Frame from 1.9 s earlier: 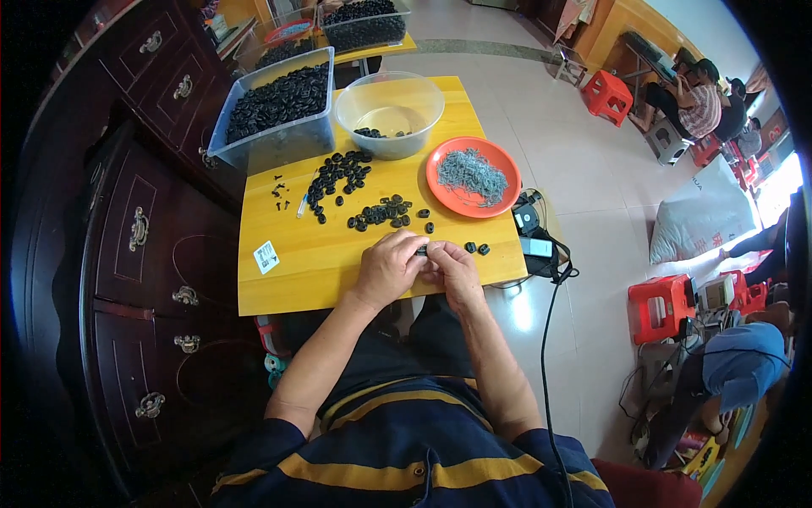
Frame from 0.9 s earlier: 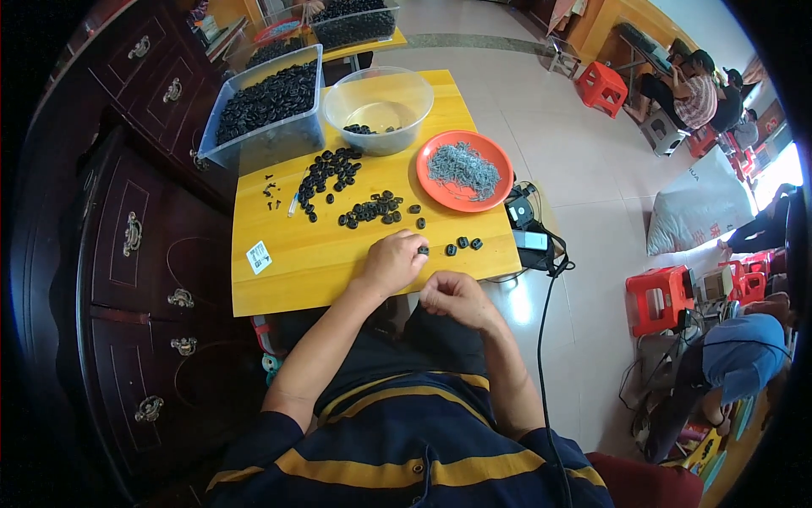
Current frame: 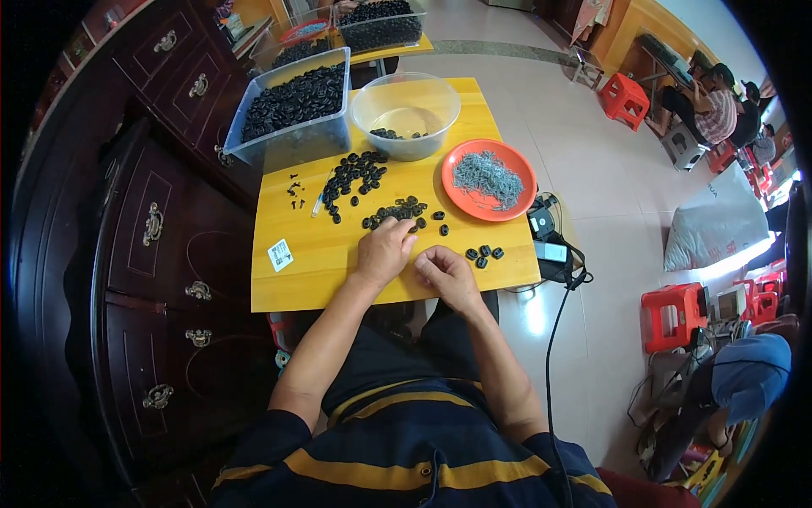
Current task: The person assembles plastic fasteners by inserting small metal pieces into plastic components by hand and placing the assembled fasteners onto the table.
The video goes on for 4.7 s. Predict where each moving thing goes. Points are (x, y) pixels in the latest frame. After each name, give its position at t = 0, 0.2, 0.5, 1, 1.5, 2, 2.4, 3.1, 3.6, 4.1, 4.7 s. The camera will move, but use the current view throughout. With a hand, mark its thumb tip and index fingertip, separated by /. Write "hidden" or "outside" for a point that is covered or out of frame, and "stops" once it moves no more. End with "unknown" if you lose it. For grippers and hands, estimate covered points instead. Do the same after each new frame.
black oval plastic fastener shell: (414, 229) (411, 231) (410, 239) (410, 242) (413, 243) (424, 249) hidden hidden hidden (426, 249) (424, 252)
small metal pin: hidden hidden hidden hidden hidden hidden hidden hidden (479, 182) (417, 234) (419, 248)
left hand: (412, 237)/(411, 223) (411, 236)/(407, 229) (405, 231)/(405, 232) (405, 245)/(403, 234) (411, 245)/(405, 243) (420, 253)/(419, 252) (448, 212)/(446, 209) (473, 200)/(469, 198) (472, 185)/(470, 182) (411, 235)/(416, 232) (417, 247)/(421, 233)
right hand: (419, 259)/(418, 265) (424, 255)/(421, 262) (427, 252)/(425, 253) (425, 256)/(424, 256) (424, 254)/(425, 252) (430, 247)/(428, 247) (429, 249)/(425, 257) (419, 259)/(418, 255) (420, 257)/(419, 255) (426, 251)/(424, 247) (428, 251)/(426, 247)

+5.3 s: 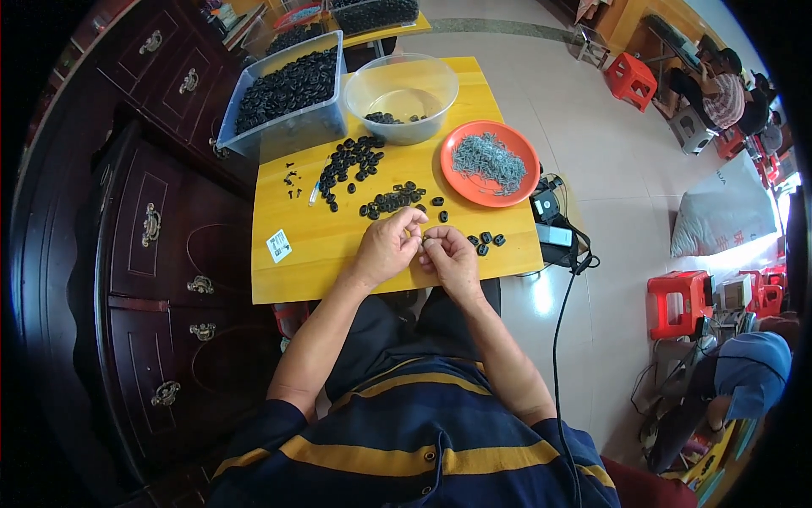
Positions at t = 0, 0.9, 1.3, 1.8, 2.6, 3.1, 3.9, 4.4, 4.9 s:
black plastic fastener insert: hidden (420, 209) (419, 209) (418, 218) (423, 238) (418, 237) (422, 241) (399, 234) (408, 234)
left hand: (415, 236)/(421, 221) (411, 236)/(417, 216) (415, 219)/(420, 205) (414, 219)/(418, 217) (416, 239)/(420, 234) (416, 243)/(420, 233) (416, 240)/(415, 239) (402, 236)/(404, 228) (409, 241)/(410, 228)

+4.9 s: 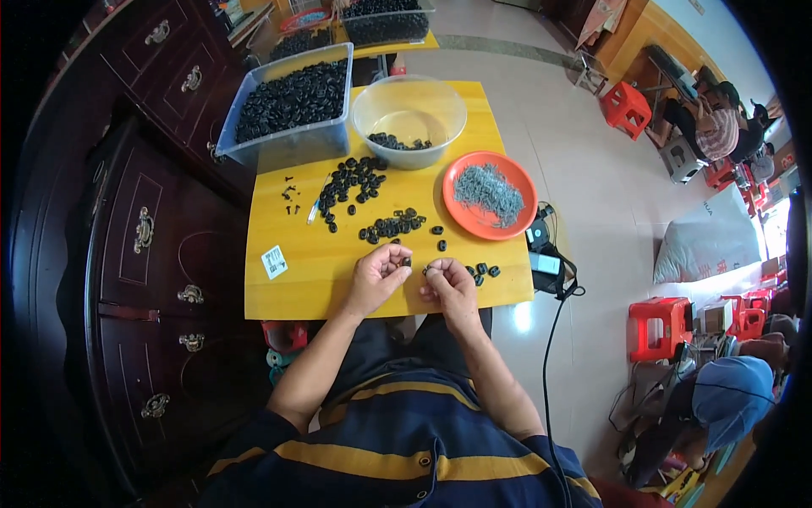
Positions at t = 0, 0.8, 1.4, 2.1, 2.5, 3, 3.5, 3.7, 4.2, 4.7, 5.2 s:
black oval plastic fastener shell: (426, 269) (425, 276) (424, 276) (426, 273) (428, 274) (432, 275) (436, 278) (453, 272) (470, 259) stops
black plastic fastener insert: (406, 262) (415, 270) (419, 274) (426, 273) (428, 274) (432, 275) (436, 277) (452, 272) hidden hidden hidden
black oval plastic fastener shell: hidden hidden hidden hidden hidden hidden hidden hidden hidden (422, 233) (439, 247)
left hand: (407, 269)/(408, 255) (412, 278)/(419, 262) (418, 282)/(425, 268) (428, 281)/(432, 257) (428, 281)/(431, 264) (434, 283)/(437, 268) (435, 285)/(437, 273) (449, 277)/(454, 264) (434, 238)/(434, 224) (423, 237)/(422, 228) (437, 234)/(431, 231)
right hand: (431, 270)/(430, 269) (432, 275)/(432, 275) (431, 274)/(430, 275) (434, 272)/(429, 273) (442, 269)/(434, 271) (443, 272)/(436, 276) (475, 275)/(466, 283) (495, 273)/(485, 279) (468, 279)/(459, 286) (459, 280)/(451, 288) (457, 278)/(451, 286)

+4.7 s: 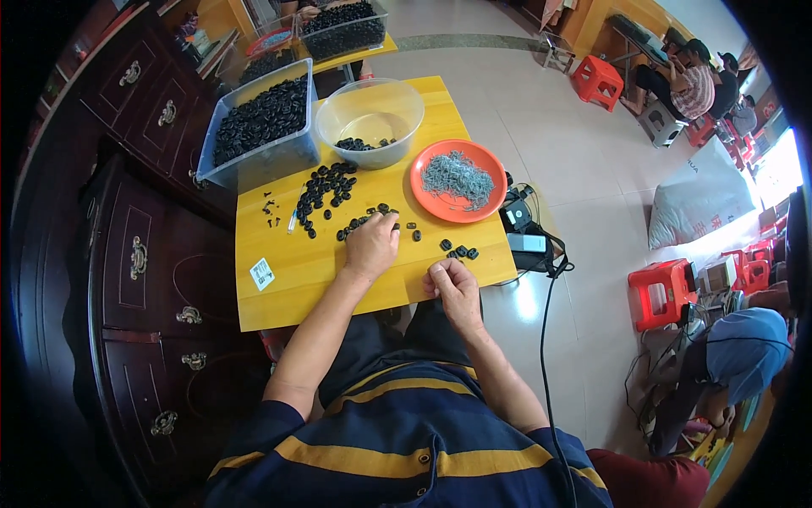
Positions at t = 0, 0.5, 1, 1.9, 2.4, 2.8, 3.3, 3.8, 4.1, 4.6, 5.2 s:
black oval plastic fastener shell: (396, 226) (413, 237) (432, 249) (419, 263) (423, 261) (419, 259) (409, 260) (407, 263) (407, 264) (413, 259) (415, 258)
small metal pin: hidden hidden hidden hidden (451, 181) (404, 242) (401, 259) (403, 263) (403, 263) (413, 257) hidden
black plastic fastener insert: (411, 226) (411, 226) (411, 226) (411, 226) (411, 226) (411, 226) (411, 226) (411, 226) (411, 226) (411, 226) (398, 236)
left hand: (397, 230)/(395, 222) (411, 225)/(405, 224) (428, 251)/(425, 252) (451, 202)/(448, 200) (440, 186)/(442, 182) (398, 243)/(403, 242) (397, 259)/(397, 247) (399, 260)/(397, 249) (398, 261)/(395, 251) (390, 249)/(394, 235) (397, 236)/(392, 231)
right hand: (436, 266)/(431, 274) (434, 264)/(430, 273) (434, 254)/(433, 255) (423, 265)/(421, 259) (426, 261)/(424, 261) (422, 258)/(421, 257) (413, 261)/(411, 259) (412, 263)/(410, 259) (410, 265)/(408, 262) (417, 259)/(415, 256) unknown

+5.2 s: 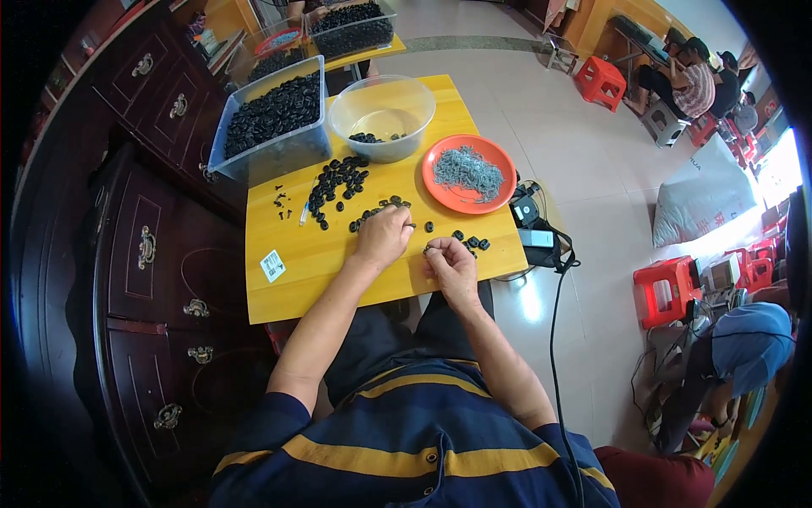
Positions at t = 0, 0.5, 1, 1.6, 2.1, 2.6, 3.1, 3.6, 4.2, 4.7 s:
black oval plastic fastener shell: (428, 249) (429, 248) (429, 248) (430, 248) (429, 250) (425, 250) (424, 251) (423, 252) (417, 253) (411, 255)
black plastic fastener insert: (412, 226) (413, 244) (415, 245) (404, 242) (406, 244) (407, 246) (411, 248) (413, 250) stops
left hand: (410, 228)/(405, 223) (414, 248)/(415, 238) (416, 254)/(418, 239) (406, 246)/(407, 240) (405, 243)/(408, 241) (408, 254)/(410, 241) (411, 257)/(414, 242) (413, 258)/(416, 243) stops

